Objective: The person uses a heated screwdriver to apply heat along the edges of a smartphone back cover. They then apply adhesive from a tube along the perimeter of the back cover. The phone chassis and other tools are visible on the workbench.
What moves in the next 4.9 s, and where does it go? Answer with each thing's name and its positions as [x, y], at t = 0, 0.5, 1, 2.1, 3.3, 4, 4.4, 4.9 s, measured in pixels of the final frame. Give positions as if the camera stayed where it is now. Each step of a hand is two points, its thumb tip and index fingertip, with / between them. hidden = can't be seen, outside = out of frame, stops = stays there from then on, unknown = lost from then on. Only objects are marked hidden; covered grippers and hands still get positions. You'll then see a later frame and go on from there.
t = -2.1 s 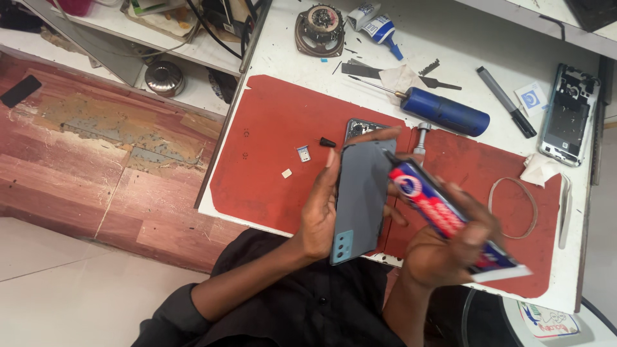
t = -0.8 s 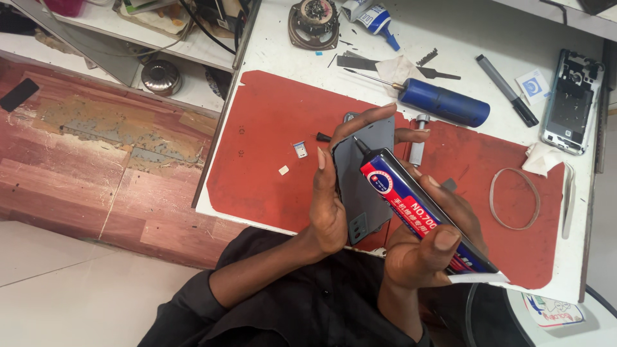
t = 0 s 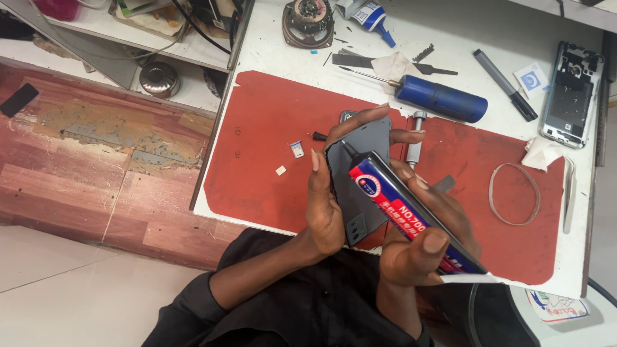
red and blue adhesive tube: [412, 215] [428, 209] [413, 218] [423, 214] [436, 207] [432, 211] [439, 206] [436, 207]
left hand: [308, 154]/[381, 112] [309, 159]/[380, 122] [333, 187]/[316, 157] [312, 154]/[388, 114] [335, 187]/[321, 158] [336, 187]/[320, 155] [336, 189]/[319, 163] [336, 187]/[319, 152]
right hand: [445, 230]/[427, 184] [456, 228]/[436, 185] [443, 229]/[424, 185] [453, 229]/[436, 186] [460, 221]/[444, 182] stops

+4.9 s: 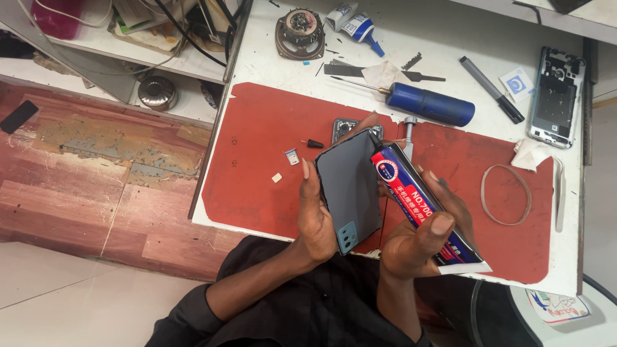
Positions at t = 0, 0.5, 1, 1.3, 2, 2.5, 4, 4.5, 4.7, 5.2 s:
gray-blue phone back cover: [350, 190] [348, 191] [348, 190] [347, 190] [385, 197] [386, 212] [356, 170] [356, 170] [355, 170] [351, 166]
red and blue adhesive tube: [423, 207] [418, 210] [412, 212] [423, 216] [484, 190] [522, 196] [362, 231] stops
left hand: [328, 192]/[310, 159] [299, 165]/[363, 140] [317, 184]/[326, 150] [307, 178]/[333, 144] [338, 251]/[320, 144] [348, 153]/[421, 152] [329, 141]/[389, 124] [329, 142]/[387, 123] [329, 143]/[387, 123] [326, 140]/[380, 120]
right hand: [443, 218]/[433, 184] [439, 218]/[431, 185] [435, 220]/[425, 186] [462, 234]/[441, 195] [517, 207]/[485, 168] [586, 215]/[534, 174] [378, 241]/[372, 201] stops

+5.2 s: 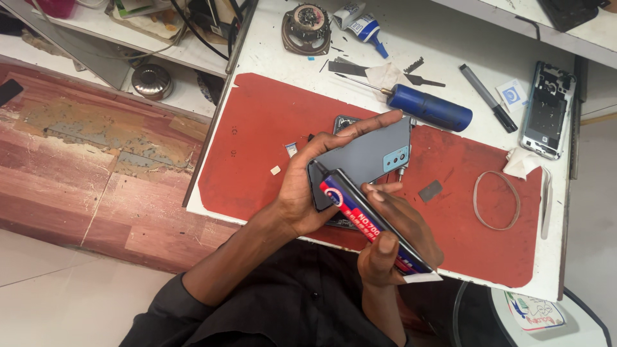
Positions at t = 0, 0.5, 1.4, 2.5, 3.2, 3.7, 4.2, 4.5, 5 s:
red and blue adhesive tube: [371, 224] [382, 222] [375, 223] [378, 220] [382, 220] [386, 220] [386, 219] stops
right hand: [389, 233]/[380, 196] [396, 228]/[387, 196] [390, 230]/[382, 196] [396, 221]/[387, 191] [394, 224]/[387, 195] [398, 222]/[392, 195] [402, 221]/[393, 194] stops

